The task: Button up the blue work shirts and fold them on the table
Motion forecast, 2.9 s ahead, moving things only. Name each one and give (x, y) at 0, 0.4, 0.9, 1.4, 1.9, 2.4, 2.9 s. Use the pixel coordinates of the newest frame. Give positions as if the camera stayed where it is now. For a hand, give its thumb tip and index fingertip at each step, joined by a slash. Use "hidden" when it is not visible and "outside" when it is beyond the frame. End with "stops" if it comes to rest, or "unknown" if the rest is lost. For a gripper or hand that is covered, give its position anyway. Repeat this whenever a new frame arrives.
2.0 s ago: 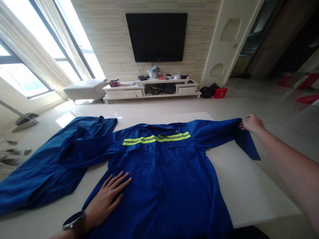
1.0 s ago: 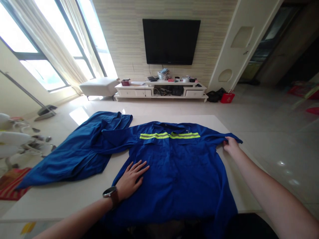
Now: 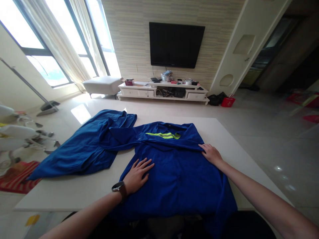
dark blue work shirt with yellow stripes: (174, 166) (174, 165) (175, 165) (168, 167) (169, 169) (172, 171) (171, 168)
left hand: (147, 174)/(155, 164) (147, 174)/(155, 164) (147, 174)/(155, 164) (147, 174)/(154, 164) (143, 168)/(152, 166) (164, 164)/(163, 160) (158, 172)/(155, 171)
right hand: (202, 151)/(198, 146) (213, 145)/(212, 142) (182, 144)/(180, 140) (173, 168)/(173, 165) (210, 178)/(206, 170) stops

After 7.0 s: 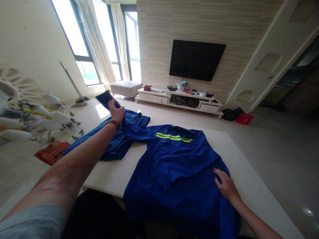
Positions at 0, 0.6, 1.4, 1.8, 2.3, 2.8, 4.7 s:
dark blue work shirt with yellow stripes: hidden (179, 171) (178, 173) (179, 172) (178, 172) (178, 171) (167, 185)
right hand: (215, 177)/(212, 171) (216, 177)/(212, 171) (204, 169)/(201, 168) (218, 168)/(216, 169) (209, 199)/(206, 183) unknown

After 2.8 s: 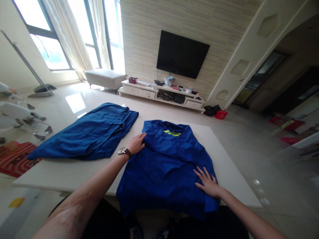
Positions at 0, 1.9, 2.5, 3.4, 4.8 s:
dark blue work shirt with yellow stripes: (169, 163) (166, 181) (163, 167) (185, 152) (217, 147)
left hand: (143, 145)/(147, 138) (112, 138)/(110, 132) (135, 165)/(138, 155) (130, 171)/(134, 162) (131, 171)/(135, 163)

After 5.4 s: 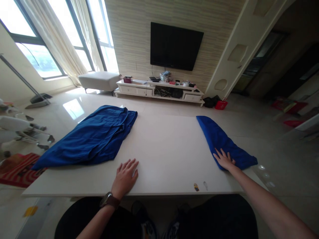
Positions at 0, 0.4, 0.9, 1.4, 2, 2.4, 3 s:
dark blue work shirt with yellow stripes: (223, 143) (224, 149) (222, 148) (209, 138) (213, 140) stops
lighter blue work shirt with yellow stripes and white logo: (93, 137) (93, 137) (93, 137) (93, 137) (97, 135) (85, 123) (137, 154)
left hand: (135, 170)/(139, 162) (136, 170)/(139, 162) (136, 171)/(139, 163) (136, 171)/(139, 163) (96, 157)/(94, 148) (64, 100)/(69, 105) (119, 169)/(123, 163)
right hand: (214, 154)/(216, 149) (211, 161)/(212, 155) (202, 154)/(205, 149) (195, 147)/(196, 141) (208, 162)/(206, 158) (209, 164)/(208, 164) unknown

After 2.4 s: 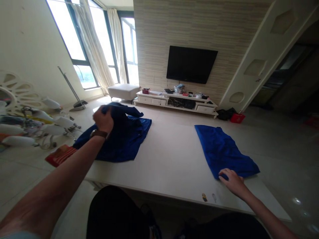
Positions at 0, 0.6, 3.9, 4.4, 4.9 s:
lighter blue work shirt with yellow stripes and white logo: (117, 126) (152, 157) (166, 79) (164, 164) (164, 168)
left hand: (112, 110)/(112, 114) (138, 166)/(141, 162) unknown

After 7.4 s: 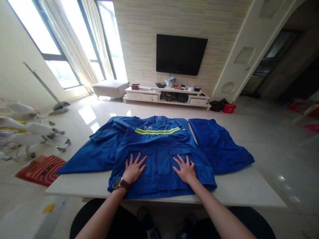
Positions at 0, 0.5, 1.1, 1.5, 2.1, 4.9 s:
left hand: (145, 165)/(146, 156) (144, 171)/(145, 161) (162, 178)/(160, 178) (163, 196)/(154, 204) (173, 177)/(173, 185) unknown
right hand: (174, 167)/(174, 158) (178, 176)/(176, 165) (165, 198)/(164, 191) (169, 187)/(170, 190) (173, 180)/(172, 179) (172, 173)/(175, 180)

